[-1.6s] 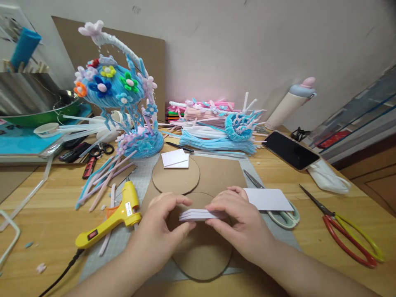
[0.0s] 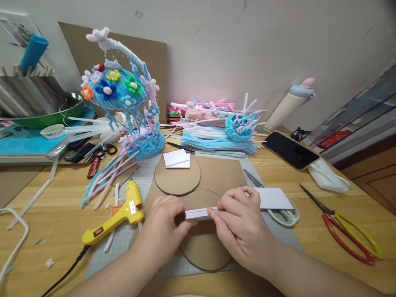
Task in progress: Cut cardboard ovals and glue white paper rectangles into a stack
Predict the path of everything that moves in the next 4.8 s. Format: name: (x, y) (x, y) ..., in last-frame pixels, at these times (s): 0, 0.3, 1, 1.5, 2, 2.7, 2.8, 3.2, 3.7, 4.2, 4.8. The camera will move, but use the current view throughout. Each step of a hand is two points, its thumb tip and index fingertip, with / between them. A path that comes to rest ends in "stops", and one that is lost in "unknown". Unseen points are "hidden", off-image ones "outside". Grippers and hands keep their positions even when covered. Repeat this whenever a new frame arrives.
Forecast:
thick stack of white paper rectangles: (200, 214) (204, 212) (204, 214) (201, 218) (201, 216) (222, 192) (220, 208) (219, 214) (214, 216) (211, 207) (205, 182)
brown cardboard oval: (207, 231) (207, 231) (207, 231) (207, 231) (207, 231) (207, 231) (207, 231) (207, 231) (204, 241) (207, 226) (212, 229)
left hand: (194, 219)/(195, 219) (191, 216)/(192, 214) (200, 225)/(199, 195) (199, 204)/(204, 197) (187, 199)/(192, 184) (194, 285)/(210, 230) (201, 269)/(206, 234) (160, 192)/(159, 188) (178, 282)/(200, 243) (189, 245)/(197, 217) (191, 253)/(197, 239)
right hand: (217, 212)/(213, 225) (226, 212)/(218, 201) (205, 224)/(198, 214) (198, 225)/(192, 221) (202, 222)/(198, 219) (224, 185)/(222, 178) (219, 198)/(213, 186) (211, 199)/(202, 186) (215, 215)/(191, 194) (220, 220)/(206, 197) (210, 196)/(204, 178)

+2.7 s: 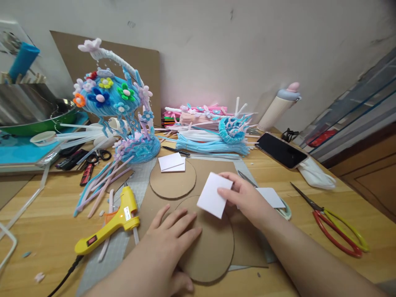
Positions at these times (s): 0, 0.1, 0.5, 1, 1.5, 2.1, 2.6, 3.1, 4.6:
thick stack of white paper rectangles: (215, 195) (213, 210) (211, 218) (205, 221) (203, 212) (195, 187) (198, 176) stops
yellow hot glue gun: (114, 222) (114, 222) (114, 222) (114, 222) (114, 222) (114, 222) (120, 214) (117, 222) (157, 205)
white paper rectangle: hidden hidden hidden hidden hidden hidden hidden (164, 162) (211, 172)
white paper rectangle: (174, 167) (174, 167) (174, 167) (174, 167) (174, 167) (174, 167) (169, 168) (164, 166) (192, 224)
white paper rectangle: (171, 161) (171, 161) (171, 161) (171, 161) (171, 161) (171, 161) (168, 163) (164, 160) (212, 174)
brown cardboard oval: (204, 240) (204, 240) (204, 240) (200, 243) (203, 228) (206, 233) stops
left hand: (191, 290)/(206, 233) (197, 273)/(201, 237) (155, 197)/(153, 193) (175, 288)/(196, 247) (185, 250)/(193, 220) (187, 257)/(193, 243) (128, 212)/(122, 198) (119, 229)/(107, 213) (143, 208)/(154, 194)
right hand: (218, 188)/(216, 180) (213, 201)/(208, 189) (205, 202)/(196, 189) (210, 218)/(186, 197) (215, 222)/(201, 200) (205, 199)/(199, 181) (173, 172)/(166, 156) (171, 174)/(160, 157) (213, 181)/(211, 165)

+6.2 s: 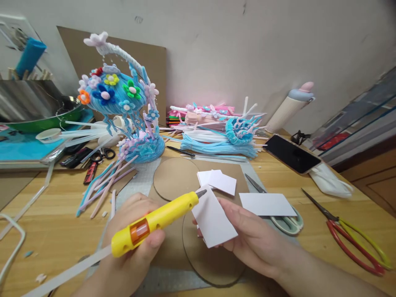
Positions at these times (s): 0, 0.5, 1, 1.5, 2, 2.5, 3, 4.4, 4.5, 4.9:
yellow hot glue gun: (156, 221) (157, 223) (156, 225) (154, 227) (150, 226) (153, 226) (158, 235) (163, 238) stops
white paper rectangle: (214, 218) (219, 218) (222, 216) (222, 217) (228, 213) (232, 209) (221, 207) (220, 212) stops
right hand: (222, 202)/(200, 202) (228, 204)/(204, 206) (229, 199)/(207, 202) (227, 200)/(205, 201) (238, 196)/(214, 197) (243, 192)/(218, 194) (234, 192)/(213, 193) (233, 200)/(212, 197) stops

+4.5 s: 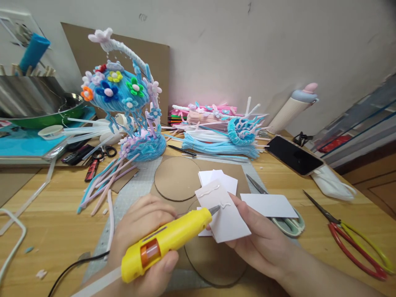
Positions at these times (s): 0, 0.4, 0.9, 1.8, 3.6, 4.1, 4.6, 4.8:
yellow hot glue gun: (167, 240) (167, 239) (164, 232) (163, 233) (178, 249) (175, 250) (173, 247) (173, 246)
white paper rectangle: (223, 212) (223, 212) (227, 209) (229, 204) (224, 207) (223, 209) (230, 208) (230, 206)
left hand: (178, 252)/(183, 232) (181, 249)/(181, 238) (178, 236)/(170, 241) (175, 235)/(172, 236) (192, 266)/(194, 249) (190, 263)/(182, 253) unknown
right hand: (235, 198)/(216, 195) (236, 200)/(213, 196) (241, 197)/(221, 191) (245, 196)/(225, 192) (237, 204)/(215, 187) (238, 208)/(215, 189) (247, 206)/(221, 186) (245, 203)/(221, 185)

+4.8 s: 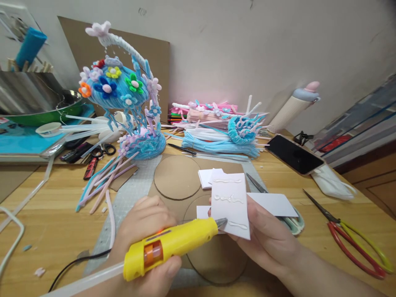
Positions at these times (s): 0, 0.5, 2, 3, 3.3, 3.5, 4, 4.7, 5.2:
yellow hot glue gun: (171, 245) hidden (163, 241) (150, 203) (149, 199) (151, 200) (153, 201) (155, 202) (157, 201)
white paper rectangle: (230, 205) (230, 208) (238, 205) (240, 201) (214, 221) stops
right hand: (245, 203)/(221, 184) (247, 206)/(221, 185) (256, 200)/(232, 190) (247, 219)/(234, 188) (224, 236)/(208, 223) (224, 234)/(209, 222) (222, 233)/(207, 223) (221, 234)/(207, 222) (215, 238)/(201, 215)

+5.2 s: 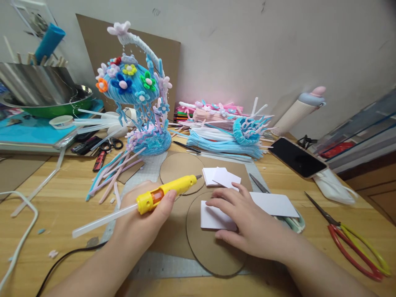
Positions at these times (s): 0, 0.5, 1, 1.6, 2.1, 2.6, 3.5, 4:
right hand: (219, 231)/(206, 209) (208, 228)/(196, 196) (209, 228)/(199, 195) (236, 234)/(227, 221) (241, 227)/(226, 217) (237, 233)/(226, 214) (232, 215)/(232, 223) (218, 228)/(206, 230)

